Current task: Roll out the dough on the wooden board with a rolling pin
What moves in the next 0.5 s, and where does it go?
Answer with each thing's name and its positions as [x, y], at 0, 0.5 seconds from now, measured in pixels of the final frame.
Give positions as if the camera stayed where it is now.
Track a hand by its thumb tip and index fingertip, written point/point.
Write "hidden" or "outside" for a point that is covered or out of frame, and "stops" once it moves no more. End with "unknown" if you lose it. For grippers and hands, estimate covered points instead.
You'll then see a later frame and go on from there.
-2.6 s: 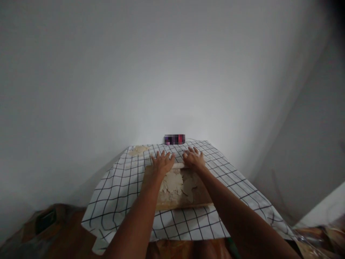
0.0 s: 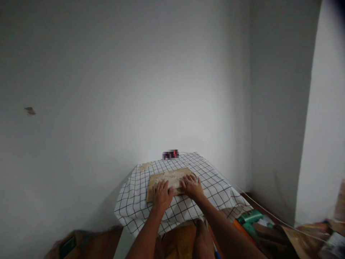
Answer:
left hand: [171, 189]/[169, 182] [171, 175]/[169, 174]
right hand: [182, 183]/[181, 181] [181, 171]/[182, 175]

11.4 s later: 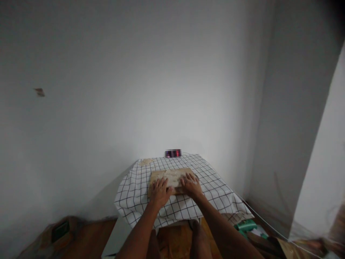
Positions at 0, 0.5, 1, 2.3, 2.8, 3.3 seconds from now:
wooden rolling pin: [175, 184] [175, 178] [174, 173] [174, 176] [175, 181] [173, 188]
left hand: [170, 188]/[168, 180] [170, 173]/[169, 172] [169, 167]/[168, 170] [167, 172]/[167, 170] [169, 182]/[169, 180] [169, 191]/[166, 186]
right hand: [181, 181]/[181, 179] [181, 172]/[180, 173] [179, 164]/[181, 167] [181, 172]/[181, 173] [183, 182]/[181, 181] [181, 184]/[181, 182]

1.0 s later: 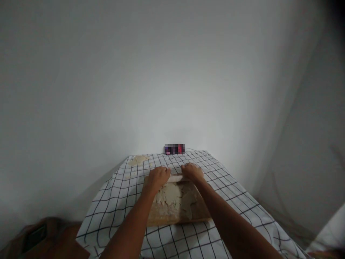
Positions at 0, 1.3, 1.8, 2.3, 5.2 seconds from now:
wooden rolling pin: [176, 178] [176, 184] [178, 195] [176, 211] [174, 186]
left hand: [169, 170]/[168, 173] [166, 178]/[165, 174] [169, 199]/[168, 194] [169, 219]/[165, 205] [165, 180]/[164, 183]
right hand: [183, 166]/[185, 169] [187, 178]/[185, 179] [191, 197]/[187, 193] [190, 206]/[188, 198] [184, 184]/[182, 183]

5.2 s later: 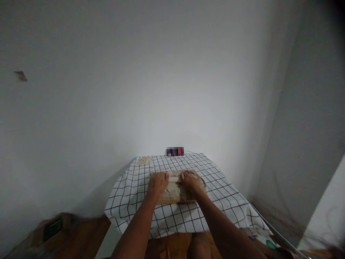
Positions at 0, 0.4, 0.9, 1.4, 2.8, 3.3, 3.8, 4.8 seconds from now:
wooden rolling pin: [174, 179] [176, 188] [175, 196] [175, 187] [174, 176] [175, 181] [173, 194] [173, 182]
left hand: [168, 174]/[167, 177] [171, 188]/[170, 187] [170, 198]/[169, 194] [169, 182]/[167, 181] [166, 170]/[166, 172] [171, 178]/[168, 181] [171, 197]/[167, 190] [167, 177]/[168, 175]
right hand: [182, 177]/[181, 177] [182, 184]/[182, 183] [182, 196]/[180, 190] [181, 179]/[180, 180] [181, 172]/[180, 173] unknown

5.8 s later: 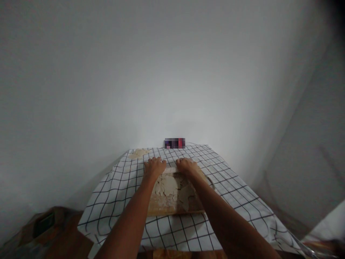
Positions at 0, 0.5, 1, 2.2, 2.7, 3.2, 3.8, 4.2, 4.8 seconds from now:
wooden rolling pin: [171, 170] [174, 178] [172, 196] [173, 181] [172, 170] [173, 172] [173, 188] [171, 201] [173, 194]
left hand: [163, 161]/[161, 162] [166, 174]/[165, 173] [170, 206]/[164, 193] [167, 172]/[166, 168] [167, 156]/[164, 157] [167, 165]/[166, 163] [171, 188]/[166, 183] [170, 212]/[164, 195] [167, 194]/[164, 184]
right hand: [178, 160]/[180, 163] [182, 173]/[180, 175] [182, 197]/[180, 194] [178, 166]/[180, 169] [177, 158]/[179, 160] [178, 165]/[180, 168] [180, 185]/[180, 184] [182, 202]/[179, 201] unknown

